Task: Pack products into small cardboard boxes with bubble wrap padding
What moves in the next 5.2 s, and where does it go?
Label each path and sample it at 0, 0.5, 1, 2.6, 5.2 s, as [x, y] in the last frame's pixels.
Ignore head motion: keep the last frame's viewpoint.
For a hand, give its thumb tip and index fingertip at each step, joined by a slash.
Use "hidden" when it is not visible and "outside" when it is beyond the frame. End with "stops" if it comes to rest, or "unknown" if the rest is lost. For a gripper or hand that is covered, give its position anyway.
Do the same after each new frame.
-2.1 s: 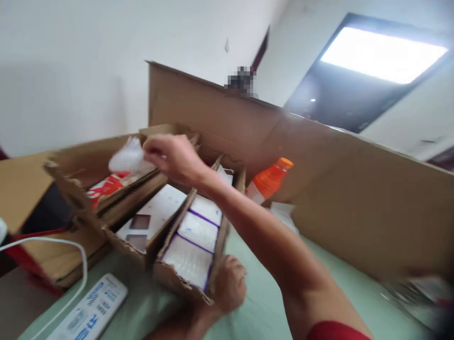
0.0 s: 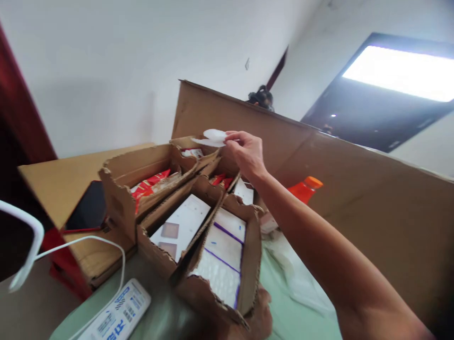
curled white bubble wrap scraps: [212, 138] [357, 250] [295, 254] stops
cardboard box of purple-edged white packs: [221, 260] [221, 260] [221, 260] [221, 260] outside
right hand: [228, 142]/[220, 139] [365, 270]/[362, 259] [329, 270]/[323, 264] outside outside

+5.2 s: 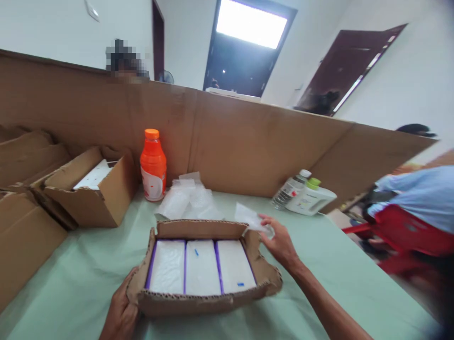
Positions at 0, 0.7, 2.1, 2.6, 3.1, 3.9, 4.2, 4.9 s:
cardboard box of purple-edged white packs: [204, 269] [183, 270] [205, 270] [201, 238] stops
long bubble wrap strip: [252, 220] outside outside outside outside outside outside outside
left hand: [143, 287]/[145, 276] [138, 292]/[136, 298] [163, 299]/[152, 267] [162, 306]/[151, 270] outside outside outside/[186, 324] outside/[176, 334]
right hand: [259, 232]/[261, 226] [308, 333]/outside [242, 285]/[235, 266] [254, 260]/[248, 248] [261, 251]/[260, 247] outside/[300, 326] outside outside

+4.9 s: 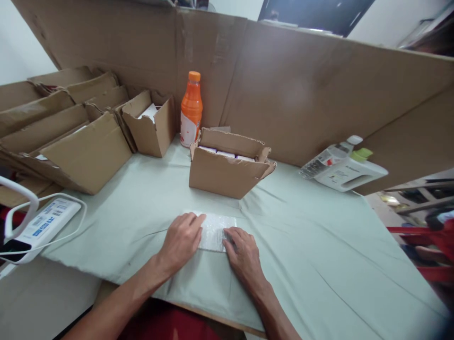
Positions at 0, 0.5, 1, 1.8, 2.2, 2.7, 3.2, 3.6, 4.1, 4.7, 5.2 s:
cardboard box of purple-edged white packs: [228, 165] [228, 165] [228, 165] [228, 165] [228, 165] [228, 165] [228, 165] [228, 165] [228, 165] [228, 165] [256, 175]
long bubble wrap strip: [211, 232] [208, 235] [211, 236] [216, 234] [219, 233] [221, 224] [236, 146] [235, 154] [242, 154] [233, 151] [255, 167]
left hand: [195, 226]/[202, 218] [196, 233]/[200, 232] [197, 234]/[200, 233] [196, 223]/[188, 203] [199, 228]/[189, 206] [195, 224]/[205, 221] [222, 136]/[209, 155] [231, 148]/[217, 155] [236, 142]/[221, 153] [185, 149]/[183, 136] [222, 177]/[219, 157]
right hand: [227, 240]/[222, 232] [210, 219]/[208, 215] [243, 227]/[241, 225] [247, 235]/[248, 240] [248, 233]/[249, 220] [251, 230]/[245, 223] [254, 141]/[248, 159] [241, 148]/[249, 165] [250, 151]/[249, 158] [290, 176]/[287, 170] [268, 196]/[272, 193]

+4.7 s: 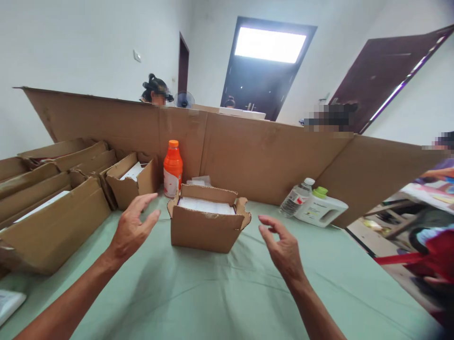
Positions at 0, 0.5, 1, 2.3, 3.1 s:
cardboard box of purple-edged white packs: [206, 219] [232, 228] [201, 269] [377, 251] [377, 251]
long bubble wrap strip: [206, 206] [229, 219] [201, 259] hidden hidden
left hand: [161, 209]/[159, 195] [199, 232]/[196, 210] [155, 276]/[151, 250] [190, 311]/[199, 294] [160, 256]/[167, 249]
right hand: [260, 226]/[258, 219] [247, 249]/[251, 244] [230, 332]/[249, 256] unknown

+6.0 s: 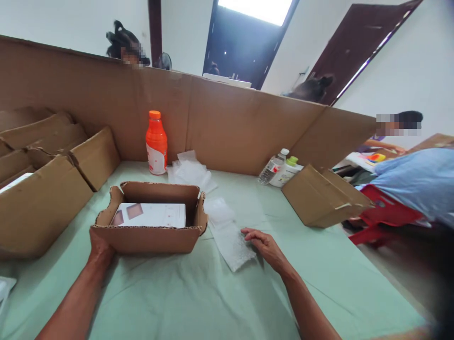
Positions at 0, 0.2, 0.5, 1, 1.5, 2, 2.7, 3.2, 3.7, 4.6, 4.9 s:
long bubble wrap strip: [231, 241] [231, 241] [231, 241] [230, 236] [233, 242] [234, 266] [233, 271] stops
small bubble wrap piece: [218, 210] [218, 210] [218, 210] [218, 198] [234, 198] [231, 198] [234, 232] [213, 255] [215, 260] [216, 263] [223, 258]
right hand: [249, 237]/[246, 242] [248, 236]/[242, 234] [234, 228]/[227, 211] [231, 204]/[227, 206] [244, 212]/[240, 208] [238, 206]/[234, 198] [246, 236]/[245, 238] [232, 259]/[228, 255] [247, 259]/[239, 253] [231, 297]/[221, 268] [234, 275]/[228, 269]

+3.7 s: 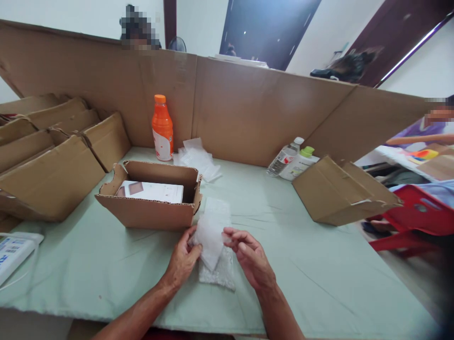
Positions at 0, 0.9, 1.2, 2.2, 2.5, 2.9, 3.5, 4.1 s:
small bubble wrap piece: [209, 240] [210, 243] [218, 239] [216, 243] [215, 241] [215, 250] [217, 245] [216, 249]
left hand: [203, 243]/[199, 228] [199, 247]/[193, 232] [197, 253]/[192, 229] [200, 244]/[204, 226] [202, 245]/[204, 226] [200, 261]/[213, 247] [205, 241]/[208, 227] [205, 249]/[203, 226]
right hand: [239, 241]/[233, 236] [222, 274]/[214, 247] [227, 255]/[222, 250] [218, 265]/[215, 248] [219, 262]/[212, 249] [223, 261]/[216, 253] [224, 242]/[222, 230] [225, 249]/[222, 242]

